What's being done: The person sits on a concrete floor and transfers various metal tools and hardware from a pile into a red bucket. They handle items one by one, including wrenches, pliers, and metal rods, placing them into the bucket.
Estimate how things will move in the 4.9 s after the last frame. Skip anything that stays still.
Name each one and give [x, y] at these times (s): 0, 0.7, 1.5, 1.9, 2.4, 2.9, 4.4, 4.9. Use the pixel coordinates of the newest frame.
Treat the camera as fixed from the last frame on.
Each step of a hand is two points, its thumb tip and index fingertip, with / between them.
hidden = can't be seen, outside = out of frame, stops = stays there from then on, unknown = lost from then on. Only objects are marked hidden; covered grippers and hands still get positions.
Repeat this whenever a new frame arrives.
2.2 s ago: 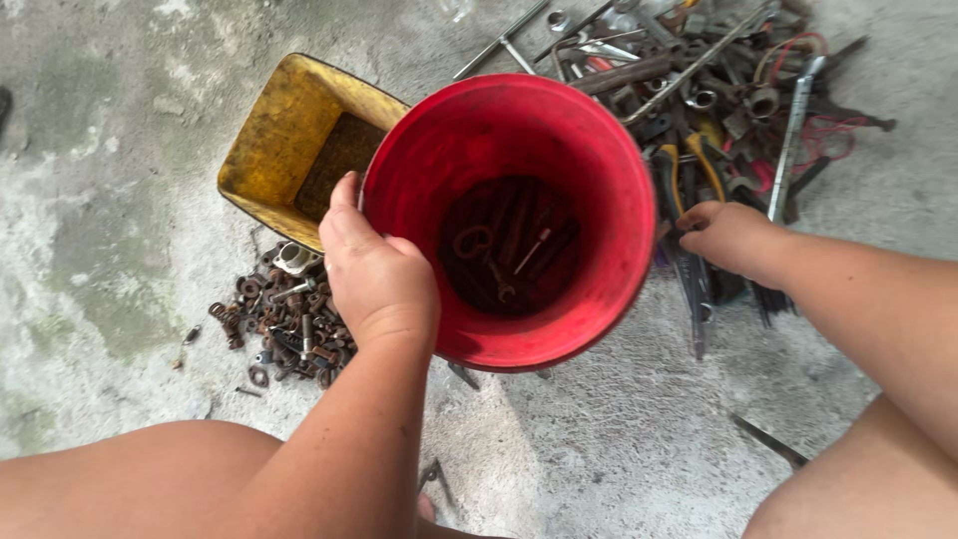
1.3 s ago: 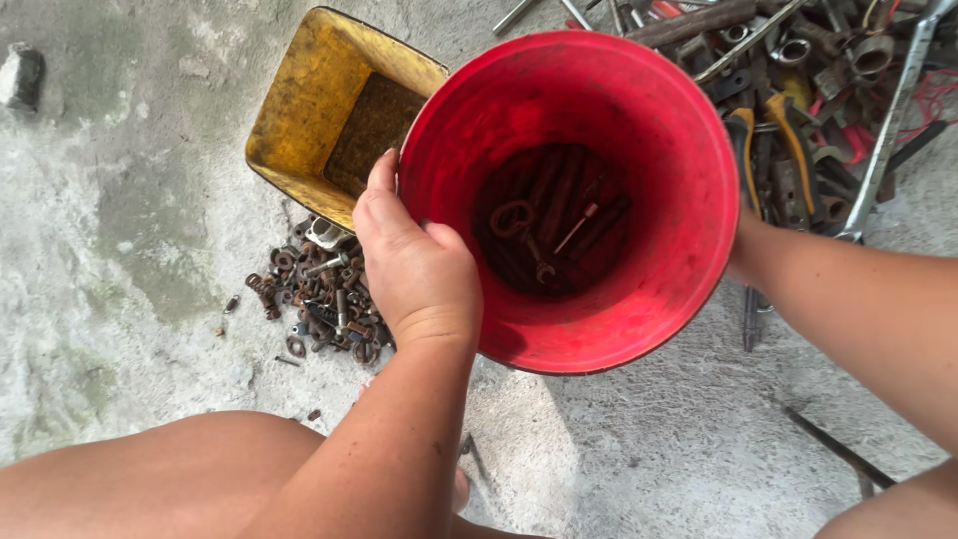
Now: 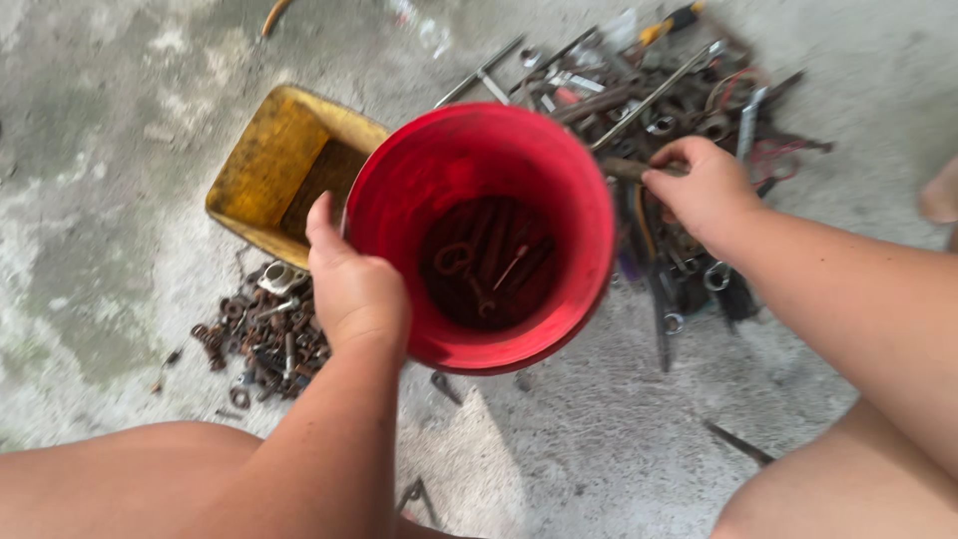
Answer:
red plastic bucket: [481, 238] [454, 239] [467, 236] [473, 235] [471, 238] [468, 238] [477, 243] [442, 243]
left hand: [360, 260]/[322, 192] [370, 318]/[300, 270] [400, 272]/[388, 237] [404, 272]/[391, 235] [402, 271]/[389, 234] [402, 271]/[391, 235] [407, 277]/[391, 237] [380, 273]/[367, 238]
right hand: [644, 175]/[652, 165] [568, 200]/[568, 187] [597, 326]/[587, 296] [559, 298]/[560, 287] [564, 300]/[578, 300] [559, 303]/[572, 301] [619, 309]/[634, 307] [604, 285]/[613, 290]

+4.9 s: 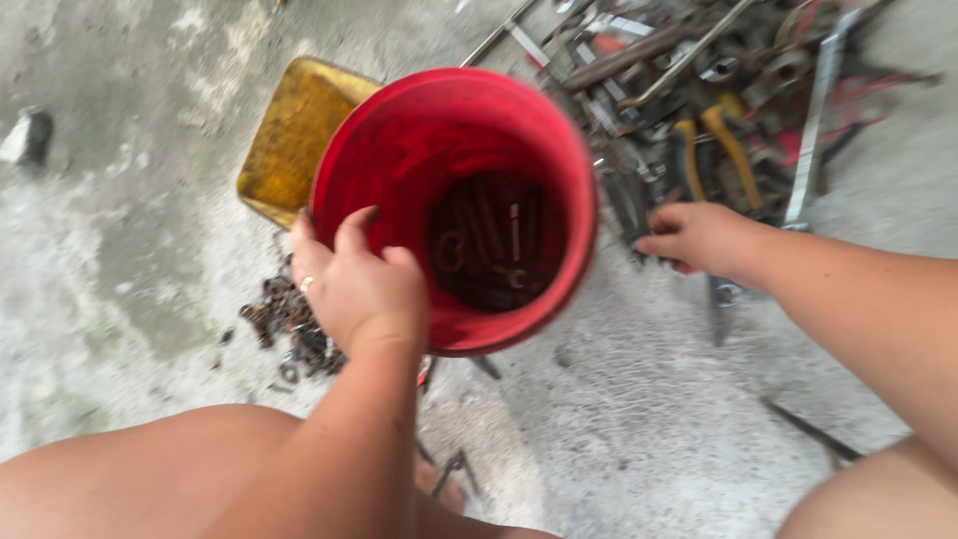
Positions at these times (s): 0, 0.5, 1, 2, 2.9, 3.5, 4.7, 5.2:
red plastic bucket: [454, 211] [454, 218] [464, 226] [477, 200] [450, 213] [474, 216] [478, 201] [498, 211]
grey open-end wrench: [629, 214] [554, 163] hidden hidden hidden hidden hidden hidden
thin bent metal wrench: hidden hidden hidden [637, 167] [611, 88] [495, 95] [540, 218] [540, 218]
left hand: [388, 248]/[372, 211] [369, 271]/[321, 221] [358, 308]/[301, 260] [368, 262]/[329, 229] [352, 277]/[310, 245] [386, 296]/[350, 282] [361, 241]/[334, 222] [376, 245]/[345, 220]
right hand: [639, 246]/[650, 250] [601, 220]/[600, 216] [703, 162]/[702, 176] [653, 251]/[626, 228] [611, 113]/[620, 120] [569, 128]/[576, 116] [669, 186]/[674, 189] [655, 230]/[683, 227]

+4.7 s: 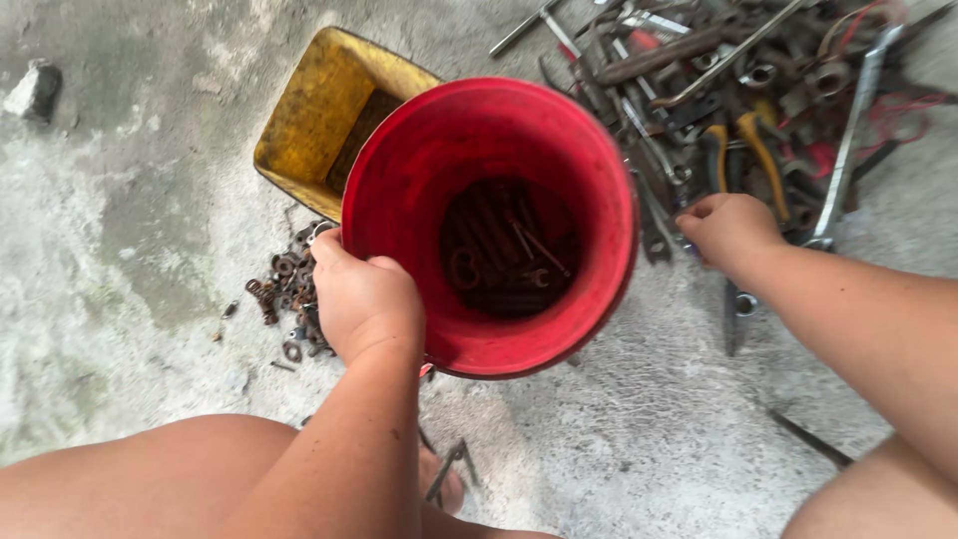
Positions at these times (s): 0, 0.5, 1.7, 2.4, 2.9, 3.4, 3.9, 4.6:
red plastic bucket: [489, 228] [508, 239] [473, 230] [494, 241] [500, 238] [509, 229] stops
dark flat wrench: [650, 225] hidden [631, 203] [555, 202] hidden hidden hidden hidden
left hand: [366, 259]/[339, 237] [381, 264]/[350, 236] [360, 262]/[332, 232] [390, 287]/[344, 267] [381, 255]/[368, 233] [389, 235]/[374, 217] stops
right hand: [679, 224]/[684, 227] [661, 266]/[689, 265] [635, 232]/[644, 247] [606, 204]/[607, 192] [723, 220]/[728, 237] [699, 266]/[705, 238] [704, 260]/[717, 270] [708, 223]/[714, 239]

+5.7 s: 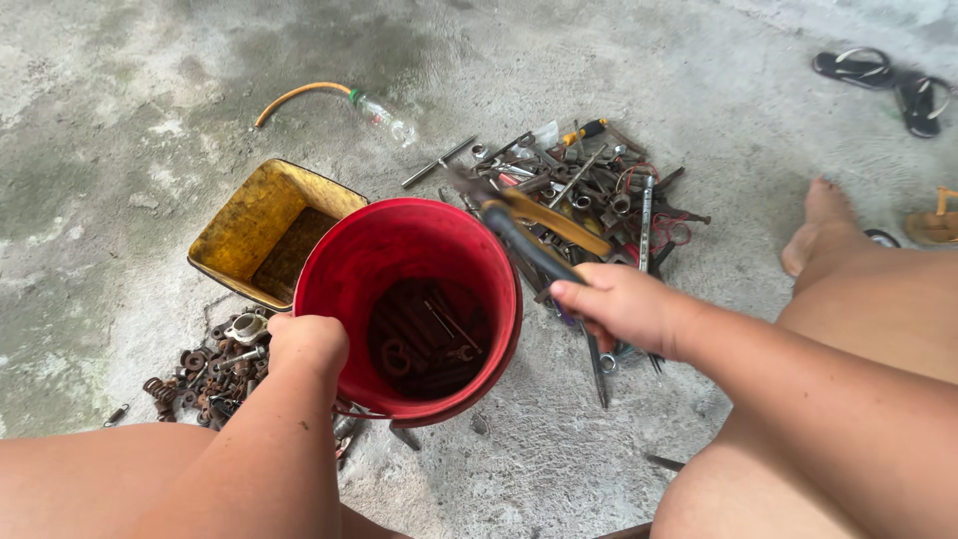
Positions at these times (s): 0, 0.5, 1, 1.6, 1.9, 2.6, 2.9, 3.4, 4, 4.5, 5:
red plastic bucket: [407, 310] [408, 314] [412, 319] [424, 313] [428, 310] [438, 301] [437, 302] [443, 298] [421, 300] [416, 300] [427, 304]
yellow and black handled pliers: [521, 222] [457, 324] [447, 329] [471, 315] stops
rusty tubular socket wrench: [598, 293] [598, 293] [598, 293] [598, 293] [598, 293] [598, 293] [598, 293] [599, 279] [514, 229] hidden hidden
left hand: [322, 335]/[289, 322] [328, 339]/[290, 332] [326, 342]/[291, 332] [332, 306]/[310, 285] [336, 302]/[316, 282] [349, 291]/[328, 273] [350, 290]/[327, 273] [353, 287]/[332, 270] [333, 272]/[313, 272] [323, 276]/[308, 275] [336, 278]/[317, 275]
right hand: [555, 289]/[575, 312] [515, 378]/[543, 371] [471, 383]/[505, 383] [596, 321]/[602, 323] [577, 359]/[579, 346] [571, 359]/[586, 365] [605, 315]/[620, 312] [598, 307]/[610, 307] [519, 262]/[525, 254] [541, 243]/[538, 239] [629, 293]/[626, 301]

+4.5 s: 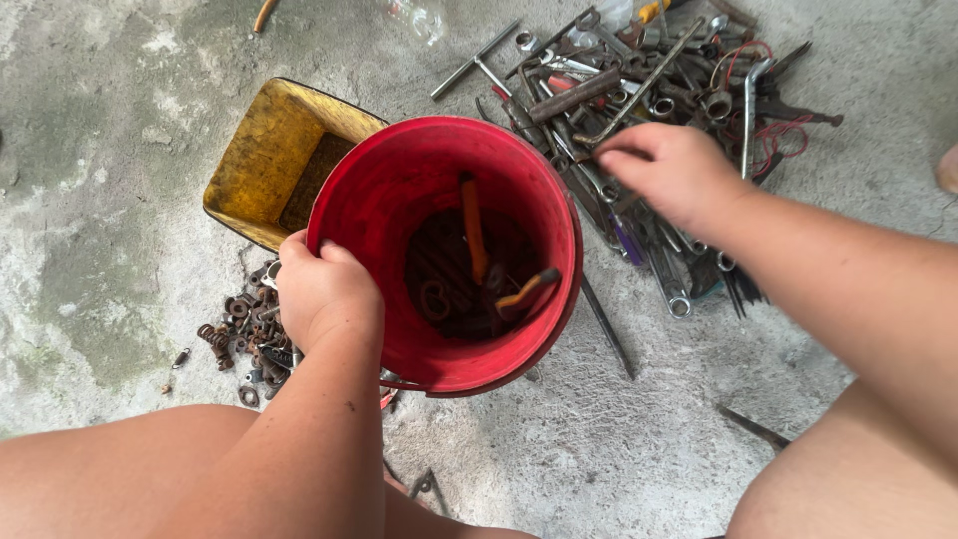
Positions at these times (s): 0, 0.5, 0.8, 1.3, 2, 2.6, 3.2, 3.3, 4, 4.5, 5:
red plastic bucket: [445, 255] [460, 256] [462, 259] [464, 260] [448, 260] [461, 257] [515, 233] [516, 236] [531, 227] [527, 225] [536, 223]
left hand: [325, 244]/[312, 241] [342, 242]/[323, 239] [345, 240]/[324, 236] [348, 240]/[327, 239] [334, 242]/[322, 244] [337, 223]/[333, 222] [394, 201]/[387, 198] [399, 209]/[386, 199] [410, 214]/[393, 186] stops
right hand: [605, 161]/[602, 152] [735, 193]/[730, 203] [746, 203]/[735, 217] [740, 202]/[733, 214] [640, 191]/[638, 196] [555, 198]/[567, 156] [612, 184]/[611, 175] [630, 153]/[624, 169] [632, 185]/[613, 191] [718, 230]/[717, 219] [686, 248]/[717, 211]

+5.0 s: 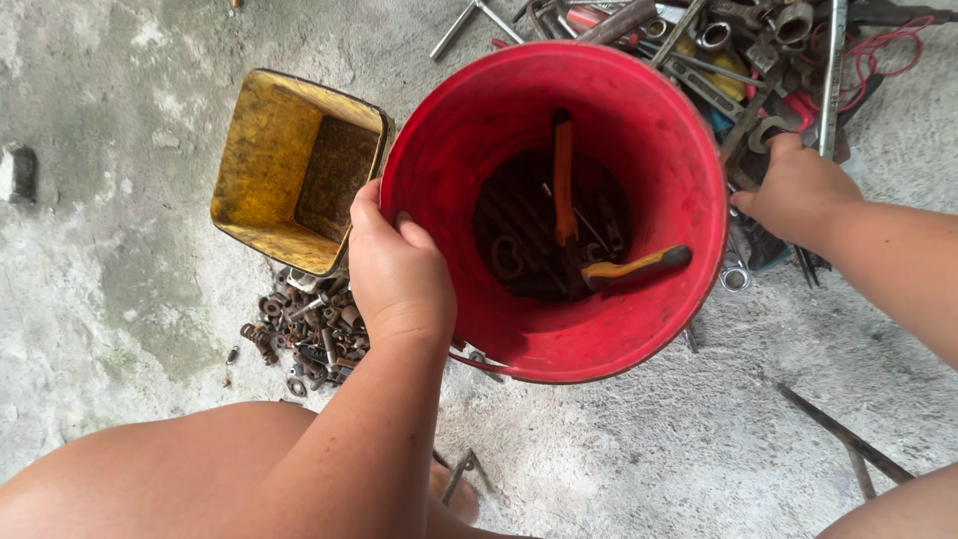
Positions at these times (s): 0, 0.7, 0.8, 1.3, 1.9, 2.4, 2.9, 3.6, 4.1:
red plastic bucket: [554, 211] [547, 228] [548, 226] [552, 223] [540, 228] [502, 235] [500, 249] [528, 226] [546, 225]
left hand: [403, 216]/[379, 181] [402, 254]/[381, 223] [400, 248]/[377, 218] [401, 248]/[372, 215] [395, 249]/[364, 215] [368, 267]/[342, 232] [372, 279]/[340, 246] [387, 257]/[359, 226] [397, 256]/[370, 226]
right hand: [739, 202]/[778, 150] [666, 231]/[672, 201] [663, 235]/[665, 201] [681, 241]/[684, 207] [660, 199]/[655, 187] outside [679, 114]/[665, 96] [715, 184]/[725, 134] [710, 157]/[724, 133]

